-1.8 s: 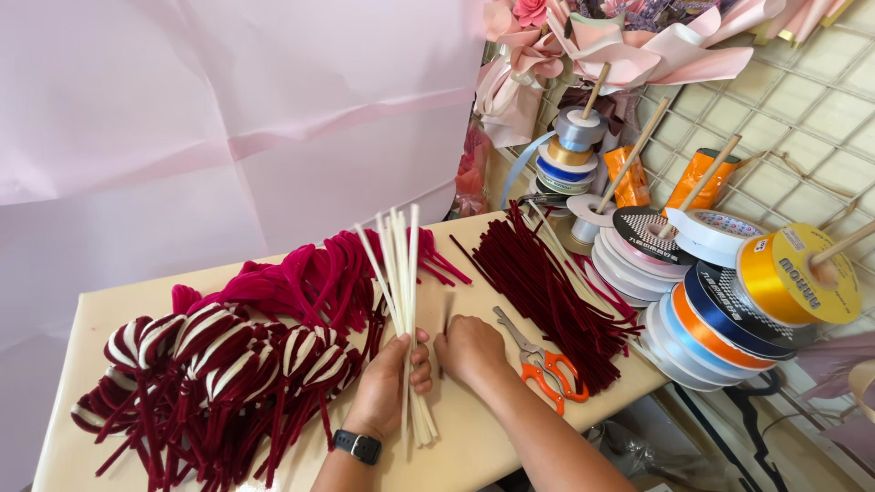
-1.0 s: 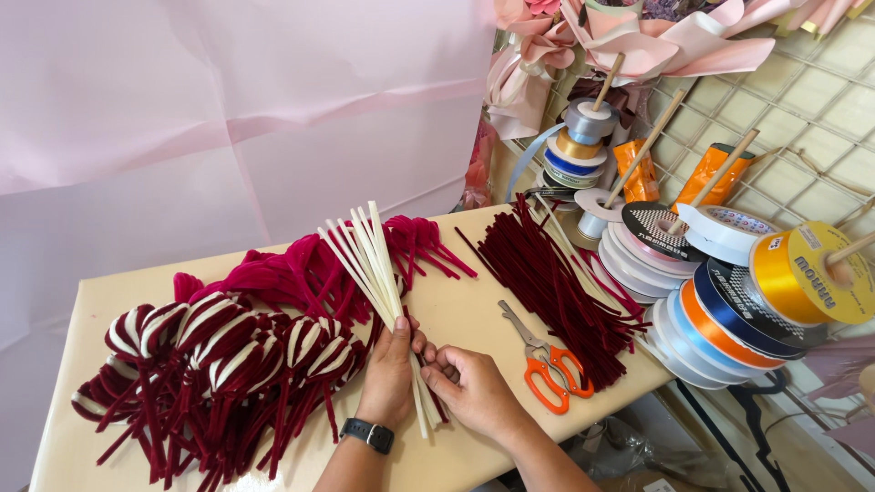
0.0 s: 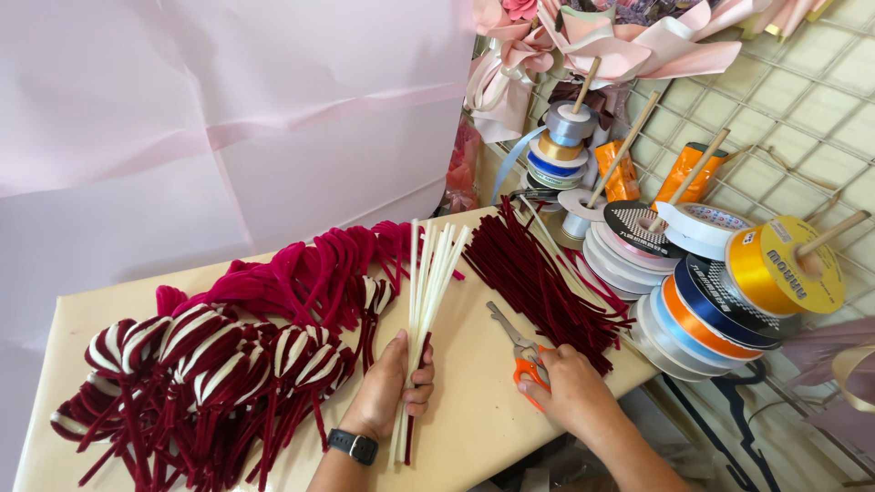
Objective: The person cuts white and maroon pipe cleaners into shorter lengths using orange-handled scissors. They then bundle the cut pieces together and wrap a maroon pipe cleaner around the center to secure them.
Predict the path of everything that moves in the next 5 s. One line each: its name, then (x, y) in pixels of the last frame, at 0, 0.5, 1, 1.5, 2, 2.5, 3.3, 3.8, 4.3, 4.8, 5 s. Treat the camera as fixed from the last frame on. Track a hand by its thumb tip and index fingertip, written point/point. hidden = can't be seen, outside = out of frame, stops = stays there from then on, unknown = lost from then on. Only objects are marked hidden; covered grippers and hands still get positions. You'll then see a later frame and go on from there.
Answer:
orange-handled scissors: (526, 354) (509, 360) (494, 380) (484, 376) (493, 392) (492, 386) (502, 395) (504, 412) (516, 408) (524, 383) (528, 377)
bundle of white pipe cleaners: (416, 342) (415, 339) (433, 350) (431, 351) (442, 368) (439, 369) (424, 373) (439, 351) (432, 339) (408, 307) (437, 331)
short maroon pipe cleaner: (414, 399) (413, 398) (412, 413) (408, 416) (414, 426) (411, 425) (398, 430) hidden hidden hidden hidden
left hand: (404, 331)/(426, 359) (420, 343)/(423, 361) (435, 352)/(450, 366) (434, 358)/(434, 376) (447, 376)/(444, 396) (445, 371)/(440, 392) (433, 361)/(429, 384) (495, 336)/(426, 298) (438, 322)/(435, 324) (428, 310)/(423, 298) (447, 344)/(437, 330)
right hand: (521, 382)/(538, 364) (534, 382)/(528, 364) (501, 398)/(506, 407) (480, 395)/(506, 401) (496, 410)/(515, 417) (492, 393)/(514, 419) (506, 414)/(518, 422) (523, 439)/(520, 405) (527, 437)/(526, 390) (532, 413)/(536, 390) (523, 387)/(535, 360)

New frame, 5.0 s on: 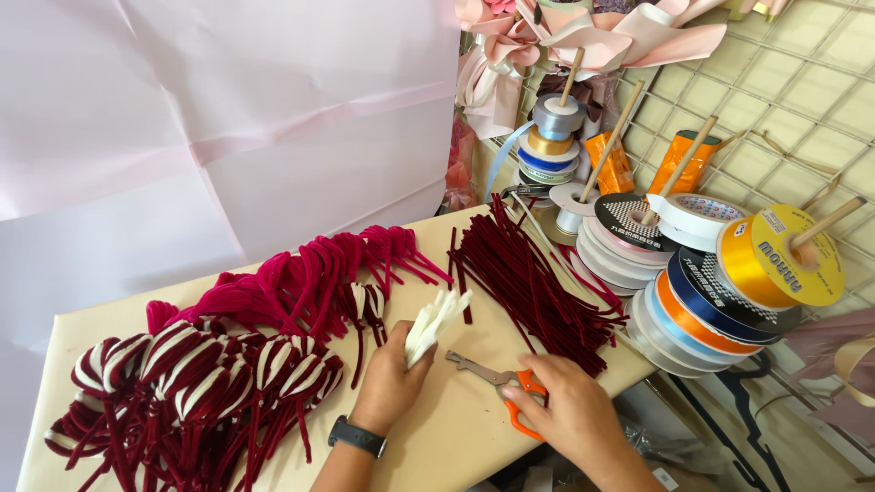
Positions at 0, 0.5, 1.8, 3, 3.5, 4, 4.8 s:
orange-handled scissors: (510, 381) (485, 383) stops
bundle of white pipe cleaners: (421, 336) (414, 330) (397, 335) (406, 313) (399, 322) stops
bundle of maroon pipe cleaners: (539, 284) (539, 284) (539, 284) (539, 284) (537, 285) (536, 290) (567, 238)
left hand: (431, 349)/(422, 335) (429, 350)/(423, 349) (420, 340)/(431, 348) (445, 352)/(439, 335) (426, 338)/(426, 329) (419, 335)/(420, 324) (406, 330)/(407, 319)
right hand: (507, 391)/(521, 362) (436, 282)/(451, 245) (444, 279)/(458, 263) (494, 304)/(515, 282) (515, 283)/(524, 287) (515, 301)/(530, 291) (562, 221)/(550, 222)

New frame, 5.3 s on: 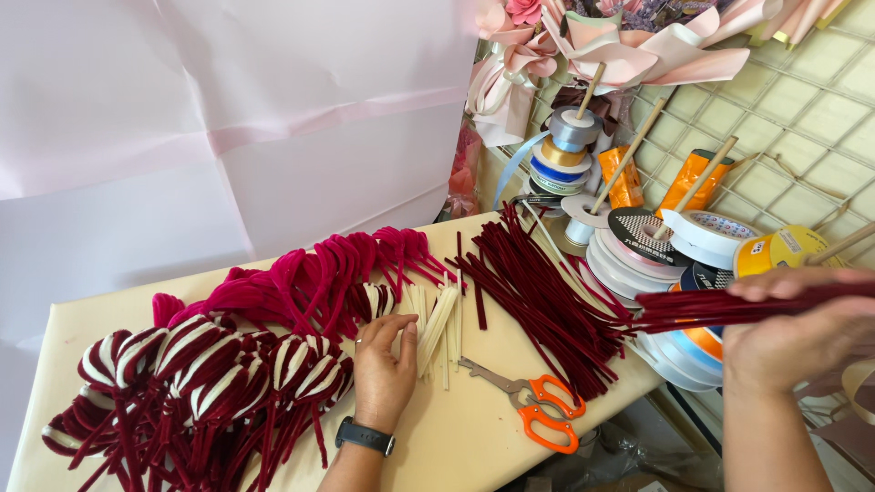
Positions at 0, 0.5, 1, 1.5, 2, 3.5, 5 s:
bundle of white pipe cleaners: (435, 331) (435, 331) (434, 333) (456, 342) (427, 350) (439, 351) (451, 358)
bundle of maroon pipe cleaners: (759, 303) (459, 326) (382, 301) (397, 310) (395, 307) (419, 311) (423, 313)
left hand: (410, 327)/(417, 321) (451, 361)/(465, 338) (404, 326)/(412, 319) (417, 333)/(425, 328) (417, 333)/(420, 305) (441, 347)/(444, 318) (443, 350)/(450, 334)
right hand: outside/(835, 272) (461, 286)/(440, 295) (422, 316)/(443, 305) (448, 327)/(456, 319) (426, 353)/(430, 335) (432, 330)/(441, 300) (443, 335)/(442, 296)

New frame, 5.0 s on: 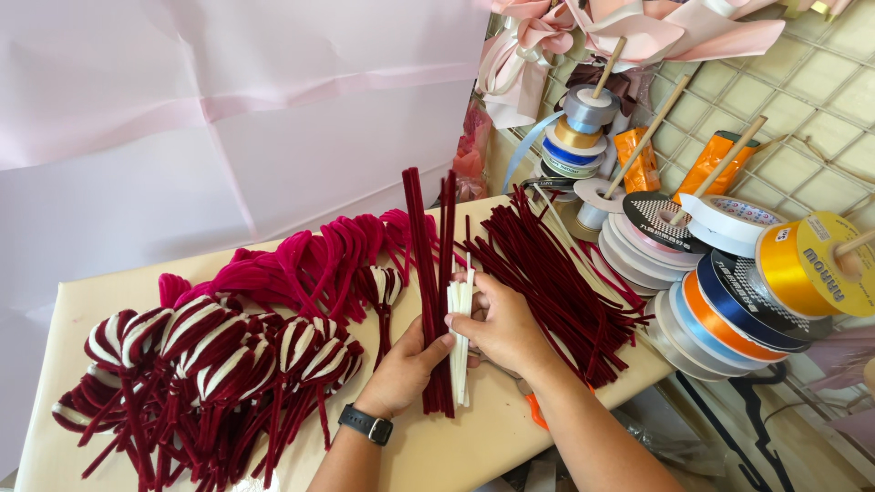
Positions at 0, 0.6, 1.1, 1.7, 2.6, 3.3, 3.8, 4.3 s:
orange-handled scissors: (533, 395) (533, 395) (533, 395) (533, 395) (569, 392) (540, 406) (523, 404) (537, 411)
bundle of white pipe cleaners: (459, 342) (458, 341) (456, 336) (456, 342) (437, 395) (427, 416) (425, 412) (420, 410)
bundle of maroon pipe cleaners: (432, 295) (440, 286) (437, 290) (439, 288) (451, 332) (443, 357) (443, 356) (438, 350)
left hand: (451, 334)/(457, 318) (455, 334)/(461, 305) (456, 338)/(461, 316) (458, 340)/(462, 322) (445, 393)/(455, 383) (438, 415)/(450, 399) (435, 411)/(442, 396) (429, 409)/(447, 383)
right hand: (451, 319)/(450, 279) (449, 322)/(451, 280) (453, 314)/(463, 257) (458, 313)/(456, 274) (564, 404)/(560, 409) (531, 396)/(529, 441) (507, 401)/(526, 436) (534, 396)/(533, 446)

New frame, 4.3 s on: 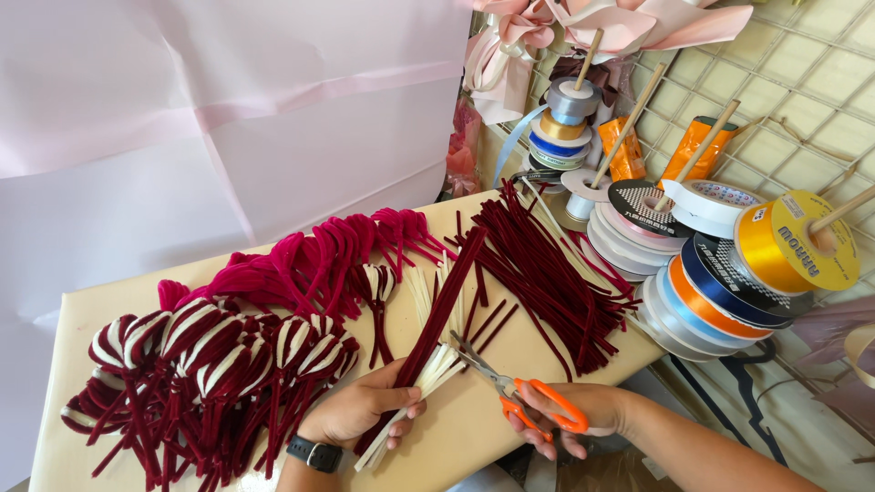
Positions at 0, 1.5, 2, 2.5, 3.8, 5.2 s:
orange-handled scissors: (510, 388) (495, 389) (501, 397) (509, 398) (497, 393) (544, 446)
bundle of white pipe cleaners: (412, 399) (430, 414) (435, 423) (432, 417) (456, 294) (465, 285)
bundle of maroon pipe cleaners: (428, 340) (440, 372) (451, 379) (453, 372) (451, 321) (490, 328)
left hand: (420, 398)/(437, 372) (435, 414)/(423, 412) (439, 429)/(427, 425) (435, 419)/(423, 418) (445, 315)/(413, 286) (480, 295)/(426, 280)
right hand: (520, 380)/(522, 429) (499, 392)/(511, 421) (511, 402)/(513, 432) (516, 433)/(527, 426) (511, 421)/(511, 378) (569, 471)/(554, 424)

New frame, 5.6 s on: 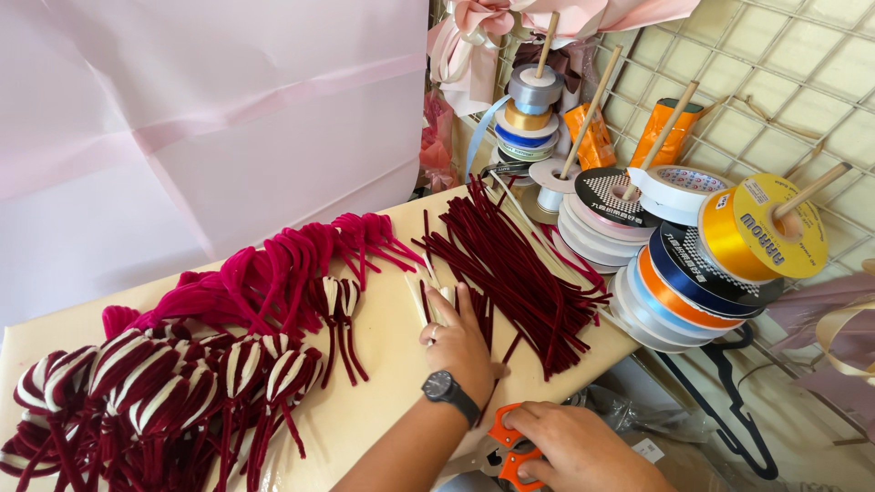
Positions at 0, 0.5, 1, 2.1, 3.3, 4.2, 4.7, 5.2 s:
orange-handled scissors: (500, 456) (484, 419) (417, 401) stops
bundle of maroon pipe cleaners: (476, 321) (460, 307) (460, 307) (460, 307) hidden hidden hidden hidden
short maroon pipe cleaner: hidden hidden hidden (366, 336) (395, 343) (404, 362) (415, 365) (416, 364)
long maroon pipe cleaner: hidden hidden hidden hidden (418, 306) (482, 372) (470, 326) (470, 327)
left hand: (512, 375)/(459, 286) (496, 299)/(436, 268) (410, 347)/(421, 341) (362, 316)/(376, 328) (397, 343)/(392, 359) (405, 368)/(409, 372) (407, 364)/(414, 369) (412, 364)/(412, 369)
right hand: (526, 471)/(507, 429) (506, 447)/(514, 418) (466, 354)/(450, 346) (416, 331)/(419, 332) (404, 354)/(399, 332) (408, 358)/(392, 347) (420, 359)/(425, 370) (422, 359)/(425, 373)

